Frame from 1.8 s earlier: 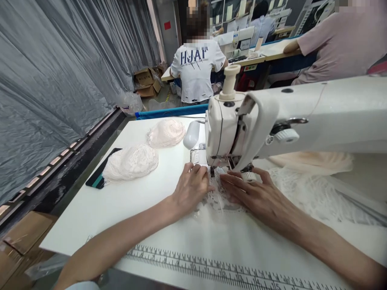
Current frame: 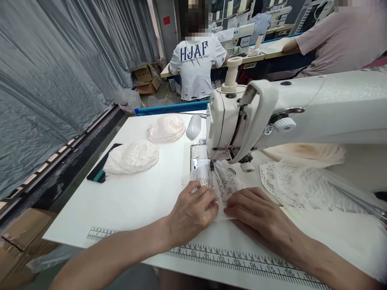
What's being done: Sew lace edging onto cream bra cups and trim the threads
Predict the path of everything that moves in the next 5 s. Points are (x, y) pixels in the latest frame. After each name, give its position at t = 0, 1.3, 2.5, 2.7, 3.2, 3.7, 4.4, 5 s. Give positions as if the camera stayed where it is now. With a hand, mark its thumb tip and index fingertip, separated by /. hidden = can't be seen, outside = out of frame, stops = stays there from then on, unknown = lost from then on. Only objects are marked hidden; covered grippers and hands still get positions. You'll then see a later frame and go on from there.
cream lace and mesh bra cup: (221, 189) (209, 164) (209, 163) (207, 160) (188, 182) (185, 229) outside outside
left hand: (212, 200)/(216, 206) (219, 188)/(215, 175) (205, 182)/(211, 180) (205, 179)/(209, 178) (220, 229)/(201, 203) (198, 204)/(190, 188) outside outside
right hand: (234, 212)/(226, 216) (222, 186)/(215, 169) (227, 194)/(220, 183) (227, 194)/(221, 181) (223, 185)/(223, 172) (196, 206)/(195, 188) outside outside

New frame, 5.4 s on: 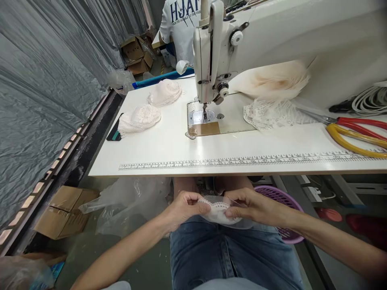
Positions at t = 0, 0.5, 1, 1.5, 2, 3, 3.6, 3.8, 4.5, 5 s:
cream lace and mesh bra cup: (223, 213) (224, 217) (225, 216) (234, 227) (222, 217) (212, 198) (195, 155) (195, 137) (199, 130) (198, 127)
left hand: (215, 208)/(211, 209) (219, 217)/(216, 215) (217, 212)/(216, 210) (230, 220)/(230, 217) (224, 212)/(225, 207) (205, 190)/(207, 188) (202, 129)/(192, 139) (205, 117)/(200, 121) (201, 119)/(203, 121) (199, 116)/(197, 121)
right hand: (224, 214)/(232, 218) (229, 220)/(233, 223) (237, 225)/(235, 222) (234, 206)/(220, 193) (233, 207)/(223, 212) (229, 195)/(218, 194) (222, 145)/(207, 148) (214, 123)/(208, 131) (216, 118)/(207, 123) (219, 116)/(209, 118)

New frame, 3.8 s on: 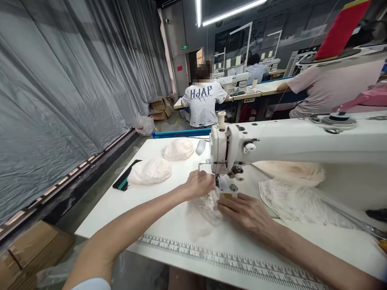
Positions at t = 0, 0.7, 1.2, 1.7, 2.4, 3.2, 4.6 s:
cream lace and mesh bra cup: (204, 212) (209, 202) (208, 196) (207, 196) (204, 179) (203, 175) outside
left hand: (216, 187)/(210, 189) (212, 188)/(213, 189) (209, 181)/(207, 187) (207, 182)/(210, 187) (214, 192)/(217, 196) (218, 196)/(216, 194) outside
right hand: (228, 206)/(220, 210) (229, 196)/(218, 196) (231, 191)/(220, 188) (229, 193)/(221, 194) (226, 195)/(223, 196) (227, 193)/(223, 194) outside

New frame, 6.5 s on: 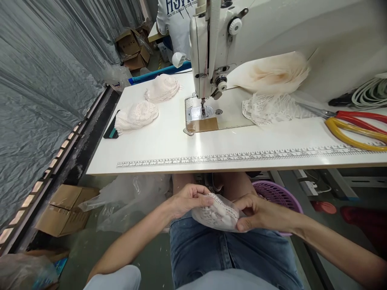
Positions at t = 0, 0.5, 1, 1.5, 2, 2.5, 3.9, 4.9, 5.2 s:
cream lace and mesh bra cup: (218, 214) (219, 213) (216, 210) (214, 208) (214, 206) (213, 205) (205, 199) stops
left hand: (217, 203)/(213, 203) (220, 211)/(216, 209) (220, 211)/(217, 207) (214, 199)/(212, 203) (213, 211)/(212, 204) (212, 200)/(211, 201) (206, 190)/(204, 194) (208, 190)/(206, 193) (209, 191)/(208, 191)
right hand: (238, 231)/(240, 231) (221, 210)/(230, 214) (217, 206)/(224, 211) (217, 209)/(228, 212) (216, 205)/(225, 209) (214, 201)/(226, 207) (211, 193)/(209, 190) (212, 188)/(212, 193) (211, 186)/(213, 191)

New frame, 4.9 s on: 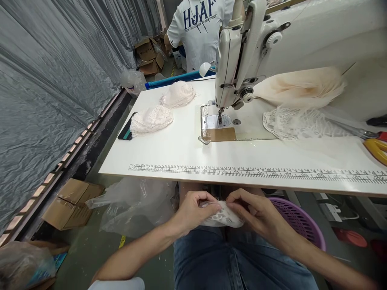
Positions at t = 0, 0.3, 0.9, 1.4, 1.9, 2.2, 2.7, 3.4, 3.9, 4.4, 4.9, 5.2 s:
cream lace and mesh bra cup: (223, 215) (224, 215) (225, 217) (216, 180) (215, 151) (214, 146) (217, 142) (211, 130) (206, 120) (206, 115) (206, 115) (188, 133)
left hand: (225, 206)/(221, 208) (226, 207)/(223, 206) (220, 199)/(218, 202) (230, 157)/(226, 159) (224, 127)/(224, 130) (225, 126)/(223, 127) (221, 128)/(222, 128) (216, 131)/(220, 120) (214, 127)/(218, 130) (215, 126)/(214, 134) (216, 130)/(215, 126) (192, 141)/(189, 138)
right hand: (229, 204)/(228, 209) (229, 202)/(229, 206) (230, 217)/(239, 222) (234, 182)/(249, 194) (242, 130)/(229, 134) (241, 132)/(226, 134) (237, 133)/(223, 133) (231, 137)/(222, 128) (232, 134)/(223, 126) (230, 133)/(223, 128) (232, 136)/(224, 128) (211, 159)/(206, 139)

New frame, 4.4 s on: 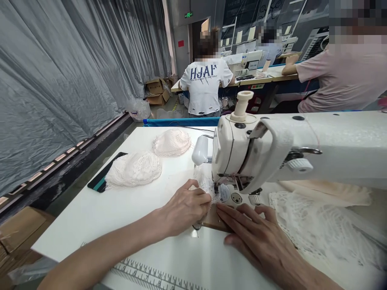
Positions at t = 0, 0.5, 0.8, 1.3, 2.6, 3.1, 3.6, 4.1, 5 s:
cream lace and mesh bra cup: (197, 184) (197, 181) (170, 208) (166, 283) outside (177, 236) (187, 203) (189, 206) (188, 193)
left hand: (206, 203)/(205, 212) (208, 208)/(207, 198) (173, 227)/(171, 214) outside outside (200, 207)/(198, 204) unknown
right hand: (227, 231)/(216, 211) (228, 229)/(219, 209) (196, 286)/(192, 235) outside outside (228, 222)/(226, 227) (233, 219)/(209, 212) (242, 223)/(219, 216) (238, 226)/(218, 216)

